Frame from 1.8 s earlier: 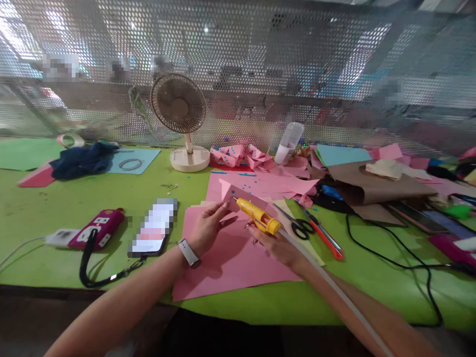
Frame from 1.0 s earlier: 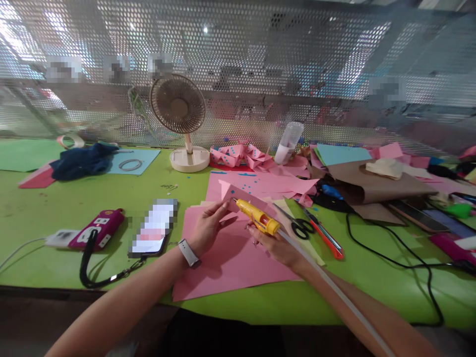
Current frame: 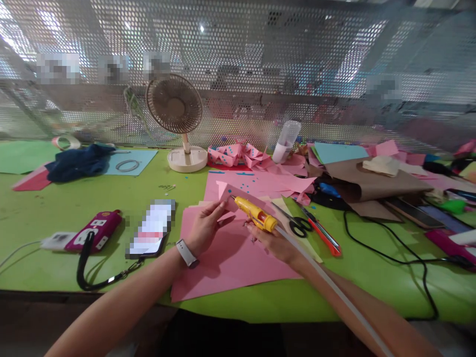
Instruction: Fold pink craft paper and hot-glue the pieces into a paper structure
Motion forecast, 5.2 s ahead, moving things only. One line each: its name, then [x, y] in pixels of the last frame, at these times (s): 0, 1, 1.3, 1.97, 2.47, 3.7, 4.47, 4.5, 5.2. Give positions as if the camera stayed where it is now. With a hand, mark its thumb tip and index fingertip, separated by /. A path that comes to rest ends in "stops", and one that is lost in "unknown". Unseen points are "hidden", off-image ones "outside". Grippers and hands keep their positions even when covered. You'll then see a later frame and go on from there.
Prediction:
yellow hot glue gun: [256, 214] [255, 215] [256, 215] [334, 215] hidden [340, 218] stops
folded pink paper with blue dots: [239, 194] [240, 195] [240, 194] [232, 193] [220, 183] [215, 183] stops
left hand: [227, 205]/[230, 202] [227, 204]/[230, 202] [228, 204]/[229, 204] [216, 194]/[213, 194] [202, 184]/[199, 186] [199, 185]/[195, 187] stops
right hand: [248, 226]/[245, 225] [248, 227]/[248, 226] [249, 227]/[249, 224] [336, 230]/[338, 220] unknown

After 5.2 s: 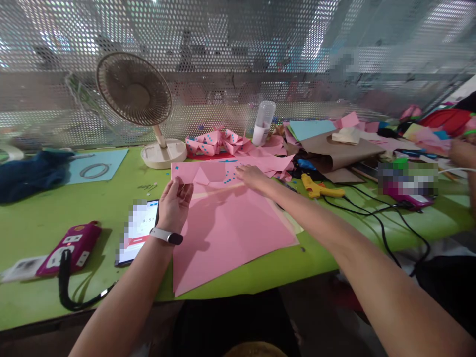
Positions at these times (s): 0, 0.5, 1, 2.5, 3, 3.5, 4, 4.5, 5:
folded pink paper with blue dots: [197, 175] [198, 175] [199, 176] [195, 176] [196, 177] [214, 184] [216, 187] stops
left hand: [179, 177]/[175, 182] [180, 177]/[176, 183] [180, 179]/[177, 183] [178, 180]/[176, 182] [180, 179]/[176, 183] [199, 185]/[196, 188] [209, 190]/[207, 193] [212, 193]/[208, 195] [214, 195]/[209, 196]
right hand: [237, 176]/[233, 170] [240, 181]/[232, 178] [248, 174]/[236, 166] [243, 185]/[238, 178] [235, 180]/[231, 175] [245, 172]/[232, 167] [226, 190]/[215, 184] [220, 194]/[213, 182] [217, 199]/[212, 184]

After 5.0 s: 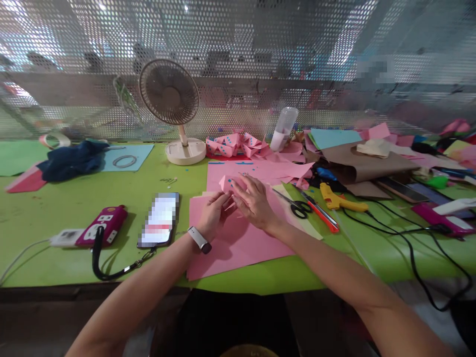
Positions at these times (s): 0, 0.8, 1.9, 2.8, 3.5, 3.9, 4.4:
left hand: [232, 193]/[227, 193] [239, 196]/[234, 199] [240, 196]/[238, 199] [240, 195]/[239, 199] stops
right hand: [234, 197]/[230, 182] [244, 187]/[241, 177] [240, 190]/[238, 180] [244, 187]/[243, 181] [244, 189]/[244, 192] stops

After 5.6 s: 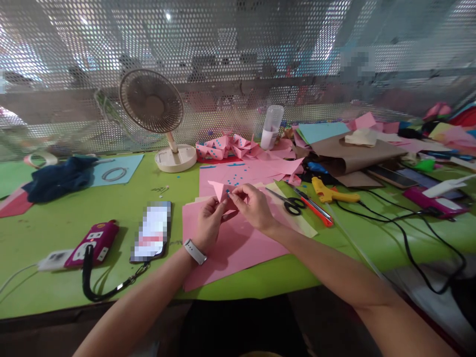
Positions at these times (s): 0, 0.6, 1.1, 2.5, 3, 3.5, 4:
right hand: [231, 194]/[232, 198] [230, 193]/[233, 198] [230, 193]/[232, 198] [233, 192]/[230, 185] stops

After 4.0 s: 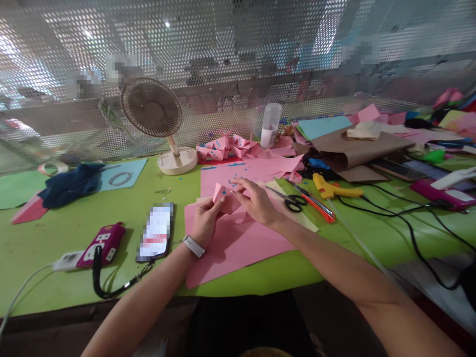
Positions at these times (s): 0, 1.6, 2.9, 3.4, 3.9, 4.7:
yellow hot glue gun: [330, 188] [325, 185] [257, 201] [257, 201] [256, 204] [255, 209]
folded pink paper with blue dots: [227, 197] [238, 193] [234, 186] stops
left hand: [227, 199]/[226, 204] [220, 195]/[220, 195] [222, 193]/[224, 196] [223, 194]/[225, 196] [221, 193]/[221, 196] [223, 193]/[223, 188]
right hand: [234, 191]/[229, 183] [343, 195]/[327, 179] [245, 213]/[251, 209] [246, 213]/[254, 211] [248, 211]/[254, 212] [252, 210]/[252, 210]

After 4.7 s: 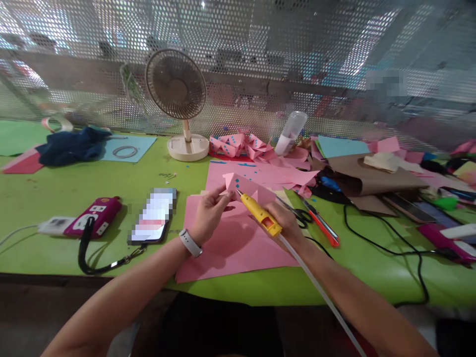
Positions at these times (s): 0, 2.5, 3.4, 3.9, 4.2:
yellow hot glue gun: [261, 215] hidden [326, 190] [340, 202] [330, 203]
folded pink paper with blue dots: [248, 188] [249, 189] [239, 187] [224, 172] [224, 173]
small blue paper dot: [237, 185] [239, 186] [226, 178] [206, 164] [205, 165]
left hand: [235, 192]/[234, 185] [234, 193]/[233, 191] [224, 185]/[220, 185] [203, 174]/[201, 173] [203, 173]/[200, 173]

